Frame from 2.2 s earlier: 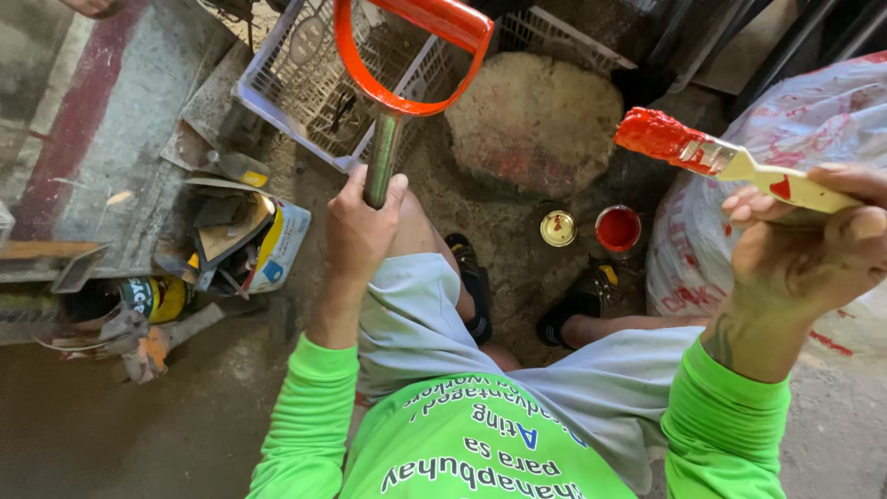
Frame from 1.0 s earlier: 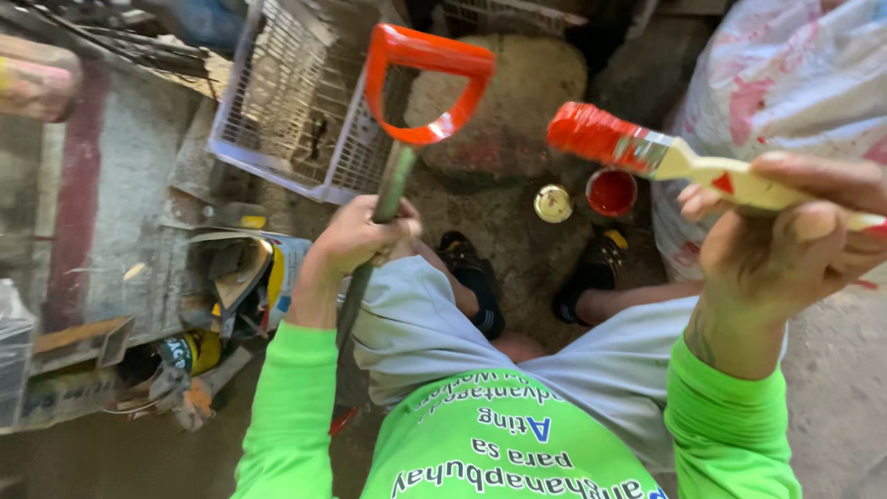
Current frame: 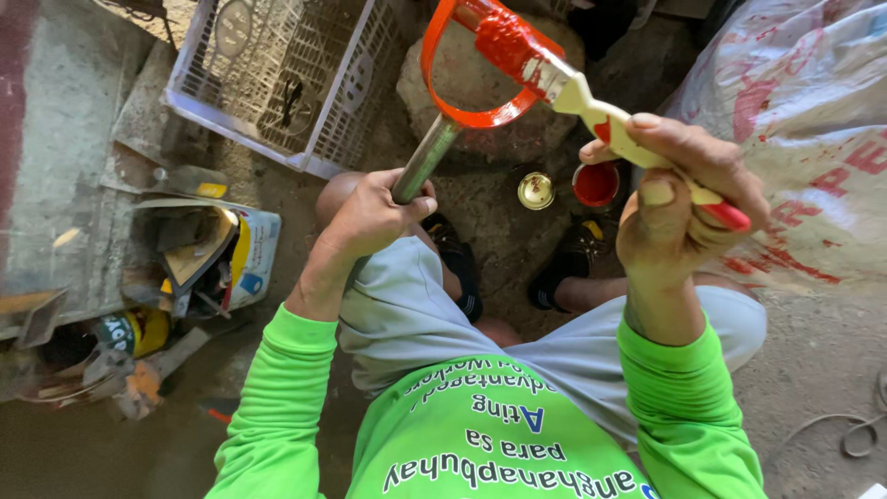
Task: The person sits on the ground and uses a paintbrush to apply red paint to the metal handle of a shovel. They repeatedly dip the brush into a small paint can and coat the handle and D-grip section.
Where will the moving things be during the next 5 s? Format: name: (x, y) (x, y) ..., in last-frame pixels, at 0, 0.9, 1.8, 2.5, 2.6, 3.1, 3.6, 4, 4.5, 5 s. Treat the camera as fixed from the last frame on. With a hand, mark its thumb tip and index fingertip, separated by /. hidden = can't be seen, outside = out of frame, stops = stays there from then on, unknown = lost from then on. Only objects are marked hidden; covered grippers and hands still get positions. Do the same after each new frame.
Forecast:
paintbrush with cream, red-tipped handle: (603, 118) (600, 118) (594, 101) (611, 109) (614, 110) (645, 127) (602, 78) (550, 78) (563, 97) (540, 54)
right hand: (663, 185)/(655, 126) (639, 155)/(634, 124) (645, 135)/(637, 94) (650, 143)/(645, 106) (653, 142)/(648, 111) (689, 125)/(689, 114) (617, 53)/(621, 70) (545, 69)/(570, 74) (568, 87)/(587, 86) (548, 72)/(573, 45)

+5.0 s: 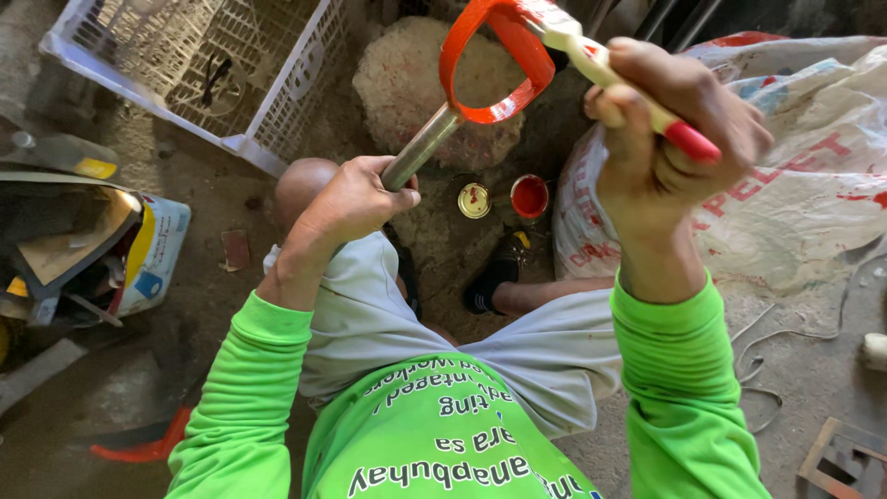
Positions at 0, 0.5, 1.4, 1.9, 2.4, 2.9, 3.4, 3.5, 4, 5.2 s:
metal shovel with red D-grip: (416, 152) (415, 152) (415, 153) (411, 153) (410, 155) (413, 164) (398, 166) (395, 167) (396, 168) (412, 152)
paintbrush with cream, red-tipped handle: (596, 64) (592, 58) (631, 115) (638, 102) (652, 134) (585, 200) (558, 215) (562, 215) (566, 224) (607, 205)
left hand: (416, 198)/(412, 196) (418, 195)/(416, 196) (422, 196)/(417, 194) (421, 195)/(419, 191) (423, 200)/(420, 196) (426, 200)/(422, 198) (417, 188)/(410, 184) (416, 189)/(410, 185) (416, 190)/(409, 183) (415, 176)/(400, 169)
right hand: (609, 80)/(621, 61) (620, 60)/(616, 51) (663, 147)/(657, 117) (684, 129)/(667, 101) (698, 165)/(680, 141) (593, 200)/(589, 193) (564, 212)/(561, 211) (568, 212)/(564, 210) (574, 221)/(571, 216) (642, 218)/(635, 208)

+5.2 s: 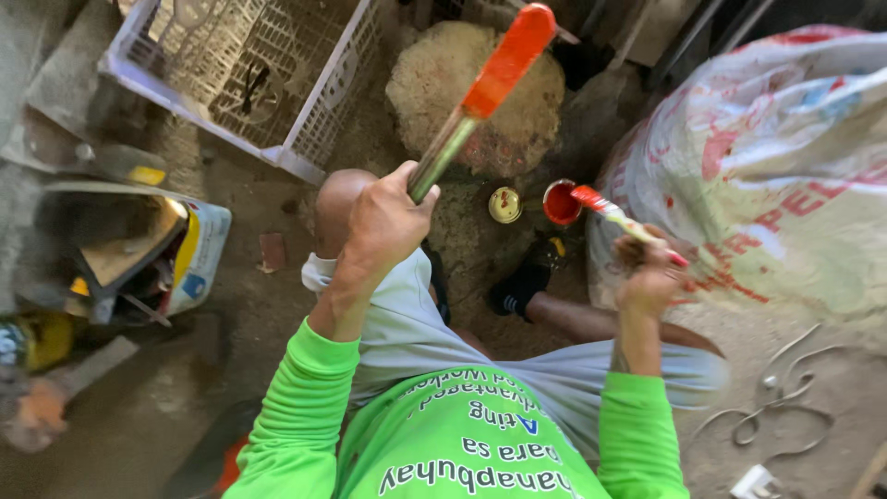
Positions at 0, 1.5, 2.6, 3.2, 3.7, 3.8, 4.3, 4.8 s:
metal shovel with red D-grip: (435, 165) (456, 171) (461, 163) (463, 158) stops
paintbrush with cream, red-tipped handle: (624, 222) (469, 184) (622, 45) (668, 29) outside outside (608, 93) (466, 190)
left hand: (436, 189)/(421, 181) (447, 204)/(440, 178) (449, 200)/(442, 177) (449, 201)/(443, 177) (444, 194)/(441, 172) (444, 193)/(441, 172) stops
right hand: (660, 237)/(653, 226) (504, 232)/(482, 202) (689, 41)/(677, 11) (775, 32)/(747, 9) outside outside (709, 132)/(667, 71) (496, 226)/(472, 210)

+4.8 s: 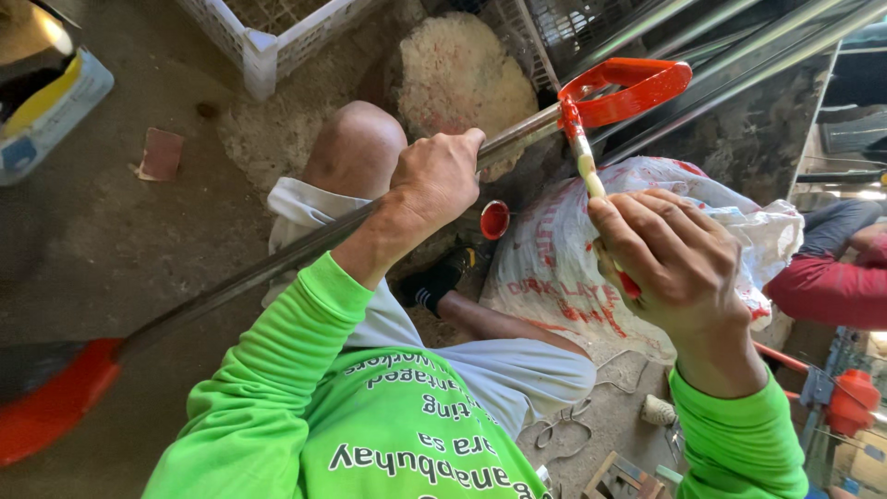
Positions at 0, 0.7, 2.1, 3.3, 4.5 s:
paintbrush with cream, red-tipped handle: (592, 183) (597, 194) (586, 185) (611, 183) (603, 172)
right hand: (596, 224)/(596, 203) (599, 242)/(599, 215) (589, 238)/(581, 211) (603, 222)/(605, 204) (607, 206)/(610, 184)

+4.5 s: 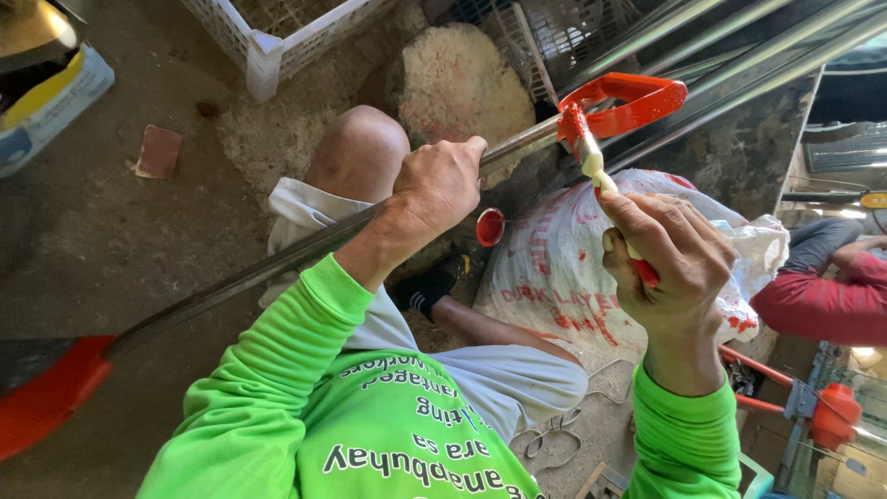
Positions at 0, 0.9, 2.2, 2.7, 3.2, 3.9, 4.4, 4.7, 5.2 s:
metal shovel with red D-grip: (503, 151) (504, 151) (489, 150) (476, 147) (469, 146) (469, 147) (465, 145) (465, 148) (480, 152)
paintbrush with cream, red-tipped handle: (604, 183) (596, 188) (614, 247) (597, 230) (584, 216) (582, 226) (593, 250) (617, 287) (646, 201)
left hand: (471, 170)/(472, 161) (470, 172)/(472, 161) (475, 175)/(471, 153) (470, 174)/(461, 157) (467, 176)/(456, 164) (462, 177)/(451, 173) (457, 186)/(453, 183) (454, 181)/(446, 177) (458, 175)/(459, 152)
right hand: (606, 217)/(611, 195) (597, 231)/(597, 209) (652, 287)/(647, 258) (635, 271)/(615, 241) (615, 254)/(599, 226) (607, 258)/(596, 233) (613, 297)/(604, 266) (645, 335)/(635, 305) (658, 223)/(659, 207)

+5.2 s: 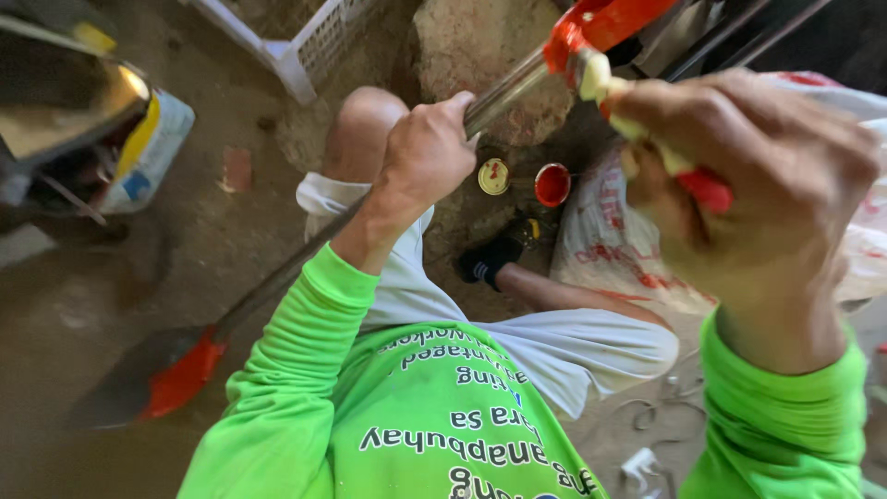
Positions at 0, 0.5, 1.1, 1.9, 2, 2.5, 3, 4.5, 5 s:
metal shovel with red D-grip: (493, 101) (509, 101) (513, 99) (508, 96) (509, 97) (526, 110) (527, 107) (530, 109) (533, 118)
paintbrush with cream, red-tipped handle: (619, 108) (567, 71) (590, 118) (710, 155) (697, 119) (610, 85) (602, 98) (597, 102) (590, 113)
left hand: (475, 133)/(471, 109) (476, 137)/(479, 113) (480, 131)/(481, 112) (492, 131)/(484, 110) (491, 130)/(485, 108) (487, 137)/(484, 119) (488, 137)/(483, 122) (506, 145)/(489, 120) (508, 156)/(504, 144)
right hand: (647, 132)/(637, 111) (592, 85)/(578, 77) (605, 134)/(599, 117) (751, 189)/(760, 152) (735, 161)/(742, 125) (633, 104)/(625, 75) (624, 115)/(616, 94) (615, 137)/(615, 110) (596, 132)/(599, 111)

